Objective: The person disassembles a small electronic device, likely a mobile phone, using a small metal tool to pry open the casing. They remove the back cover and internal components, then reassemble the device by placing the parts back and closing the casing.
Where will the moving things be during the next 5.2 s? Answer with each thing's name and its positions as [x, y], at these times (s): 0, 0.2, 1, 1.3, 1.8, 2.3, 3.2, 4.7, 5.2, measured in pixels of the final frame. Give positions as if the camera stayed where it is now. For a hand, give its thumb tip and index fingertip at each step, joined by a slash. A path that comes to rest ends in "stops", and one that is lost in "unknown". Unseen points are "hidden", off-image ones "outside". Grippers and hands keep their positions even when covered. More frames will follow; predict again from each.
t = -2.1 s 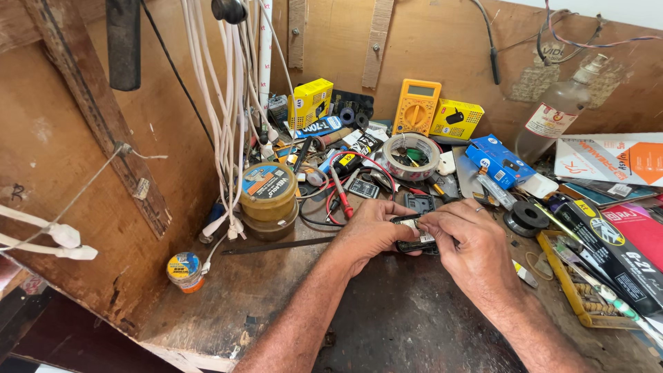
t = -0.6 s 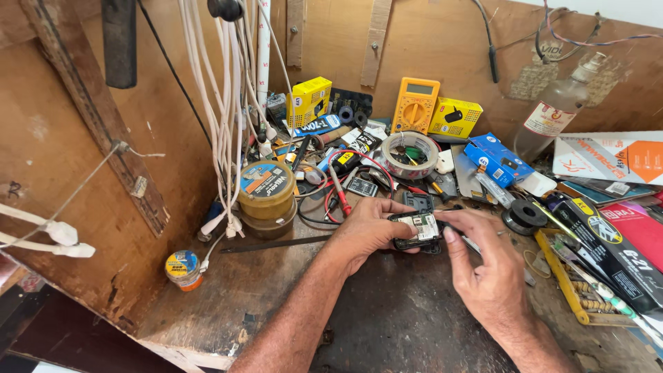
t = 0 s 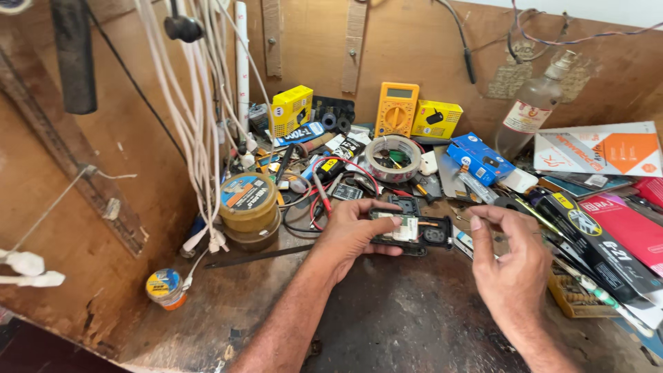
opened black mobile phone: [409, 229] [404, 227] [397, 236] [396, 236] [397, 237] [397, 235] stops
small curved metal pry tool: [474, 223] [469, 222] [449, 217] [432, 224] [433, 229] [433, 229] hidden [429, 224] [414, 224]
left hand: [397, 220]/[398, 211] [392, 214]/[387, 205] [390, 220]/[386, 206] [389, 221]/[389, 204] [392, 222]/[391, 205] [393, 221]/[391, 205] [393, 223]/[384, 208] [393, 221]/[390, 205] [394, 221]/[389, 206]
right hand: [476, 222]/[478, 213] [482, 235]/[485, 228] [453, 232]/[458, 216] [435, 222]/[437, 239] [421, 228]/[419, 229] [419, 225]/[424, 223] [411, 238]/[421, 226] [415, 226]/[421, 223] [414, 227]/[419, 221]

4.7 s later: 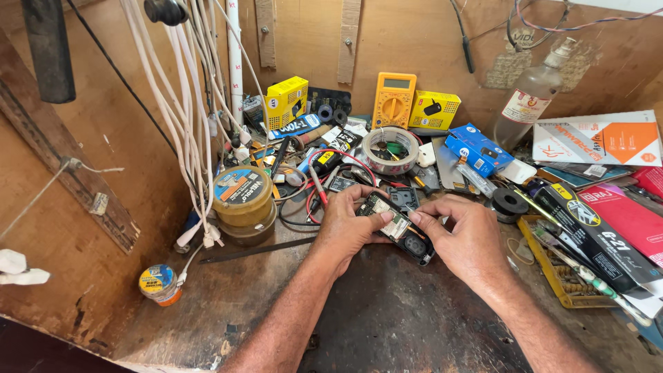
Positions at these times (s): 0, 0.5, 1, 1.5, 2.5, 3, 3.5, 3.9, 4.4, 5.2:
opened black mobile phone: [396, 227] [394, 224] [398, 224] [400, 225] [387, 215] stops
small curved metal pry tool: [427, 217] [412, 216] [437, 211] [462, 206] [437, 214] [426, 221] [424, 220] [424, 218] [426, 217] [430, 215]
right hand: [413, 218]/[419, 215] [412, 219]/[417, 214] [415, 217]/[417, 212] [461, 203]/[467, 204] [434, 217]/[433, 211] [419, 224]/[422, 215] [418, 225]/[419, 218] [413, 219]/[419, 216] [410, 224]/[420, 221] [423, 218]/[427, 218]

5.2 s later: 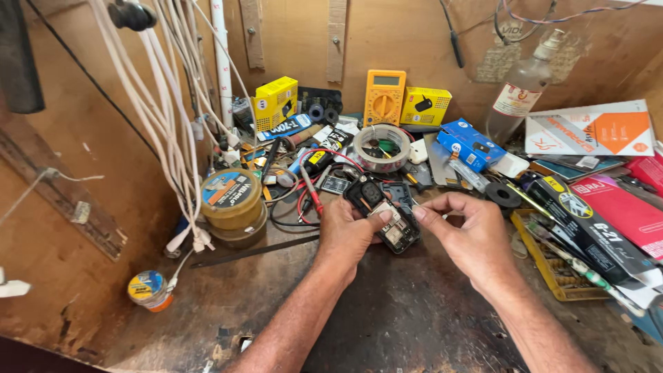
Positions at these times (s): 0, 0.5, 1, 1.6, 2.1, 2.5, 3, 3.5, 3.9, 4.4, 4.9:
right hand: [418, 214]/[422, 215] [408, 214]/[410, 213] [409, 212]/[413, 212] [410, 214]/[417, 215] [411, 213]/[419, 216] [405, 208]/[411, 216] stops

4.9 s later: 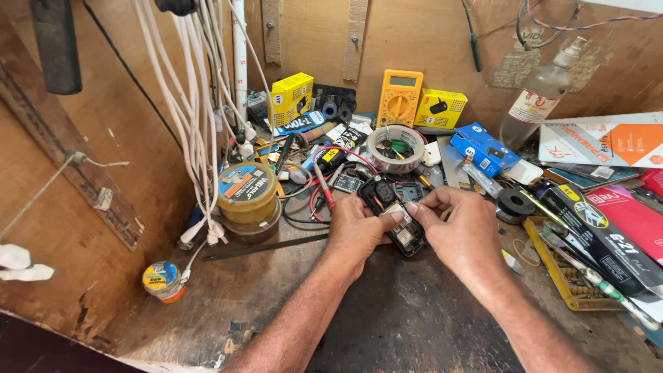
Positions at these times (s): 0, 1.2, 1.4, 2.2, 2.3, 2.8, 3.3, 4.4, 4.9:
opened black mobile phone: [395, 216] [391, 213] [387, 218] [383, 219] [386, 218] [394, 214] [397, 213] [417, 213] [413, 209]
left hand: [402, 215]/[398, 205] [399, 212]/[395, 202] [396, 216]/[391, 204] [395, 215]/[393, 202] [395, 214]/[392, 202] [401, 221]/[396, 205] [400, 218]/[396, 204] [396, 196]/[395, 193] [394, 195]/[397, 185]
right hand: [413, 209]/[424, 214] [444, 217]/[449, 220] [437, 224]/[446, 220] [419, 238]/[410, 230] [422, 234]/[413, 228] [427, 233]/[418, 229] [428, 231]/[420, 225] [430, 227]/[423, 221] [411, 235]/[424, 212]

